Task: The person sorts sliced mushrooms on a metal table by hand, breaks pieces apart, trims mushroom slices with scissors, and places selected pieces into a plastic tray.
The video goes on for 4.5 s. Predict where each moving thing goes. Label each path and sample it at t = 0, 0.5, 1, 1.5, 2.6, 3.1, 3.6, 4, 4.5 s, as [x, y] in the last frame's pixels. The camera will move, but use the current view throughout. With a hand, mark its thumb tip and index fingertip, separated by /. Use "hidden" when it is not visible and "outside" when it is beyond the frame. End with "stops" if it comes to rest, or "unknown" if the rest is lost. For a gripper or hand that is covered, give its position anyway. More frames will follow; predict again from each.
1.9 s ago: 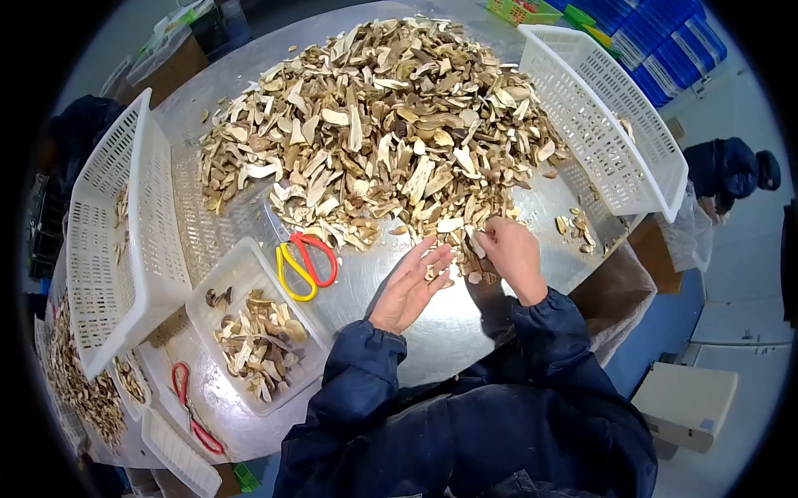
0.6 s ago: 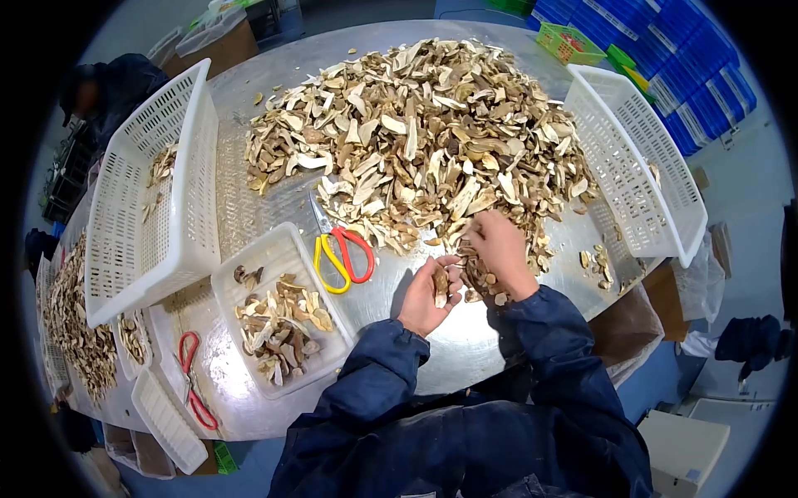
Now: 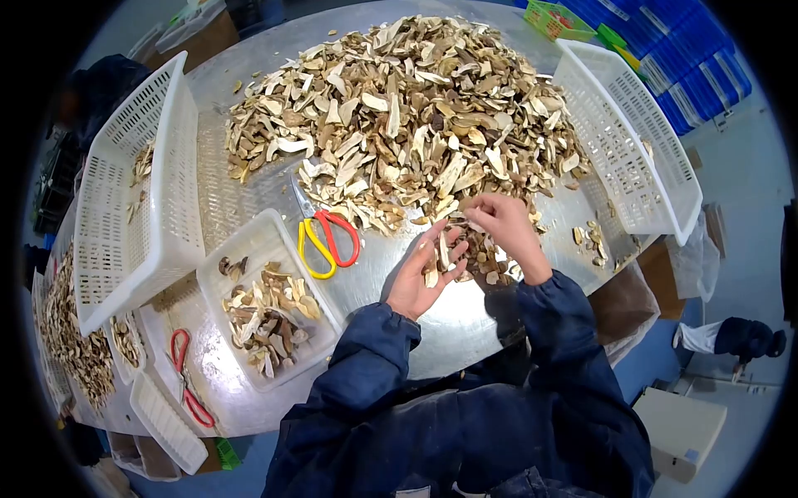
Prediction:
left hand: [428, 240]/[444, 225] [429, 244]/[439, 233] [442, 253]/[452, 235] [433, 245]/[441, 234] [454, 262]/[459, 261] [449, 256]/[454, 257] [442, 255]/[449, 252] [445, 256]/[453, 252] [433, 247]/[440, 241]
right hand: [470, 215]/[470, 213] [473, 201]/[471, 199] [446, 211]/[440, 204] [480, 184]/[474, 164] [463, 261]/[465, 265] [462, 262]/[461, 262] [454, 260]/[456, 268] [456, 263]/[459, 265] [489, 241]/[484, 233]

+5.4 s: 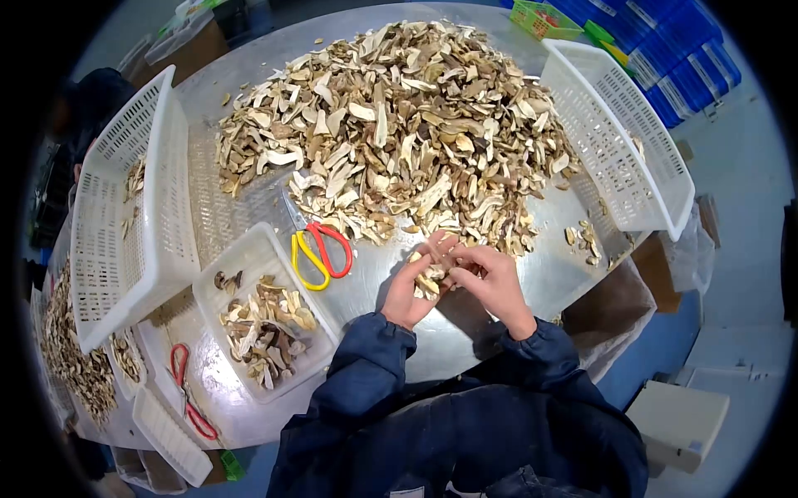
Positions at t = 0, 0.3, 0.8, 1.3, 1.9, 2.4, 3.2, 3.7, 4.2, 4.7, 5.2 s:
handful of dried mushroom slices: [430, 276] [432, 274] [430, 278] [421, 272] [424, 279] [413, 272] [427, 281] [430, 283] [428, 278] [414, 275] [415, 273]
pale cream mushroom slice: hidden hidden hidden hidden hidden hidden [454, 243] [446, 259] [452, 259] hidden hidden
left hand: [426, 255]/[438, 235] [423, 254]/[434, 238] [419, 250]/[434, 239] [420, 253]/[423, 241] [434, 259]/[439, 249] [394, 246]/[399, 242] [433, 256]/[440, 244] [437, 261]/[443, 251] [426, 257]/[431, 246] [391, 247]/[396, 239] [396, 252]/[401, 243]
right hand: [457, 267]/[456, 257] [504, 239]/[502, 235] [493, 200]/[495, 205] [461, 268]/[454, 258] [450, 267]/[454, 266] [462, 242]/[463, 237] [467, 248]/[466, 256] [455, 264]/[457, 265] [464, 265]/[463, 268] [444, 291]/[446, 275] [439, 276]/[442, 287]

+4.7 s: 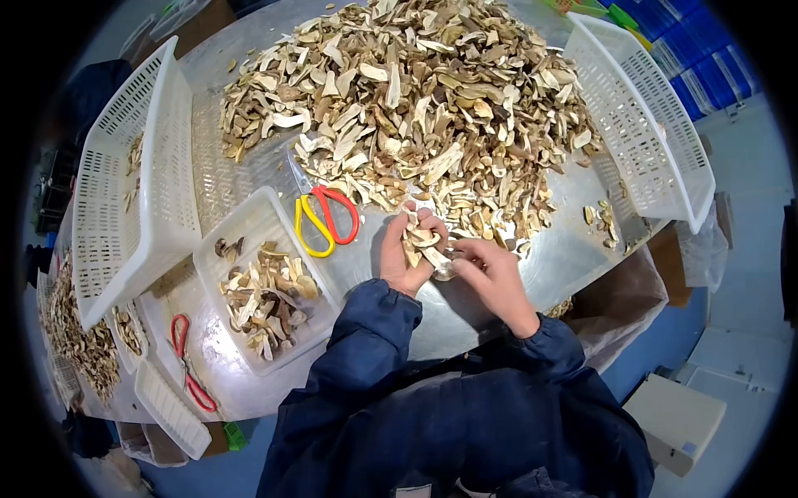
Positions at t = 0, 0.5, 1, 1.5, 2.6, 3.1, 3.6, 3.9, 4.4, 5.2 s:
handful of dried mushroom slices: [424, 244] [425, 242] [426, 240] [441, 252] hidden hidden hidden hidden hidden hidden
handful of dried mushroom slices: hidden hidden hidden hidden hidden hidden [480, 255] [472, 254] [457, 306] hidden
left hand: [400, 213]/[407, 205] [405, 218]/[411, 209] [404, 217]/[417, 203] [419, 225]/[431, 218] [283, 264]/[250, 228] [460, 272]/[463, 239] [466, 254]/[468, 236] [465, 252]/[457, 233] [468, 312]/[463, 305] [420, 314]/[426, 300]
right hand: [456, 263]/[458, 246] [450, 247]/[454, 259] [459, 247]/[456, 255] [475, 254]/[476, 258] [510, 186]/[515, 187] [509, 184]/[507, 167] [504, 262]/[492, 248] [500, 265]/[492, 254] [479, 307]/[482, 306] [494, 294]/[500, 285]

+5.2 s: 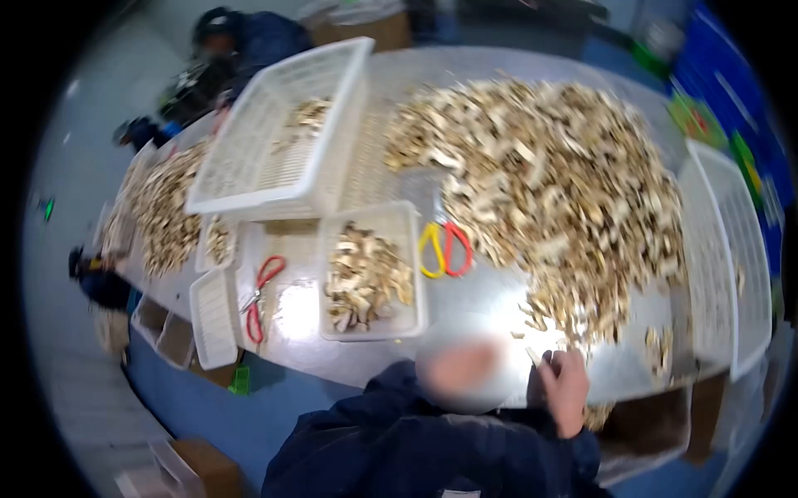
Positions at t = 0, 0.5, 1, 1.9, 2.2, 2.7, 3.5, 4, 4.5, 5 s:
handful of dried mushroom slices: hidden hidden hidden [484, 339] [491, 343] [508, 334] hidden hidden [509, 326] [510, 328]
left hand: [482, 355]/[492, 347] [527, 352]/[526, 348] [511, 333]/[511, 334] [499, 329]/[496, 328] [508, 314]/[514, 320] [523, 313]/[522, 317] [524, 297]/[545, 293] [528, 304]/[547, 299] [523, 303]/[540, 298] [524, 306]/[539, 300]
right hand: [547, 365]/[554, 359] [521, 356]/[521, 362] [514, 338]/[515, 346] [563, 342]/[563, 347] [619, 356]/[617, 363] [628, 347]/[626, 342] [582, 295]/[585, 294] [580, 295]/[586, 295] [588, 298]/[590, 294] [546, 341]/[540, 331]

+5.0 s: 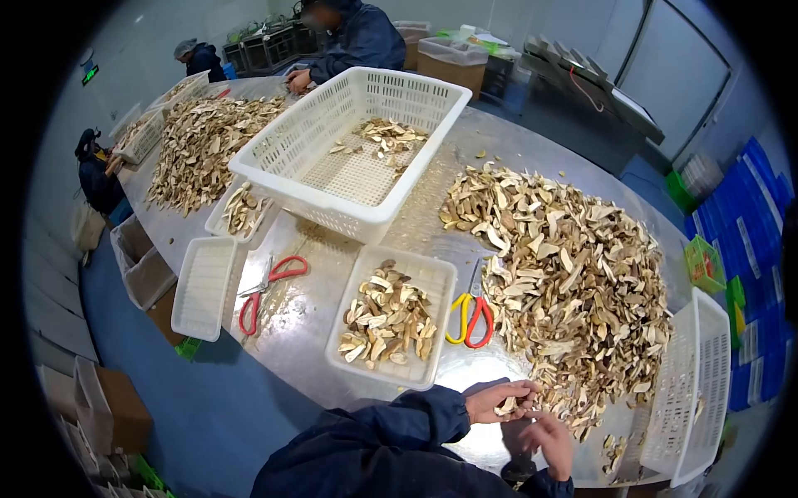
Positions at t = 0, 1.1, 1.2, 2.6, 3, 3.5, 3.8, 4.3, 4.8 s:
handful of dried mushroom slices: [506, 406] [506, 388] [507, 390] [509, 393] [503, 387] [503, 387] [505, 390] [512, 402] [511, 415]
orange-brown mushroom slice: hidden [534, 386] [548, 387] [568, 408] [554, 421] [528, 429] stops
left hand: [526, 391]/[538, 389] [514, 363]/[522, 359] [517, 366]/[525, 362] [522, 372]/[533, 369] [511, 362]/[524, 356] [512, 361]/[523, 357] [515, 366]/[526, 361] [522, 380]/[539, 381] [535, 400]/[545, 407]
right hand: [535, 424]/[531, 415] [544, 394]/[548, 391] [551, 397]/[555, 395] [578, 407]/[567, 403] [566, 416]/[556, 416] [553, 399]/[552, 397] [561, 429]/[553, 430] [576, 418]/[578, 417] [574, 415]/[571, 411]

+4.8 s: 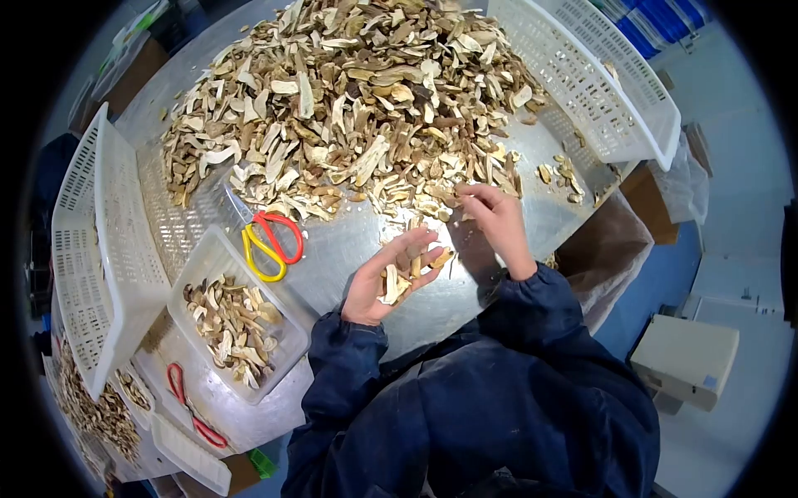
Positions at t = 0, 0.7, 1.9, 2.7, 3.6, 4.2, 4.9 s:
handful of dried mushroom slices: [394, 281] [383, 270] [411, 263] [403, 259] [371, 267] [366, 266] [371, 260]
left hand: [395, 243]/[422, 229] [373, 241]/[391, 220] [417, 269]/[429, 262] [409, 268]/[418, 235] [353, 237]/[369, 218] [350, 237]/[359, 220] [350, 232]/[364, 211]
right hand: [464, 203]/[459, 199] [440, 220]/[438, 228] [418, 230]/[425, 241] [428, 193]/[428, 192] [415, 194]/[407, 205] [394, 188]/[397, 179] [400, 196]/[404, 193]

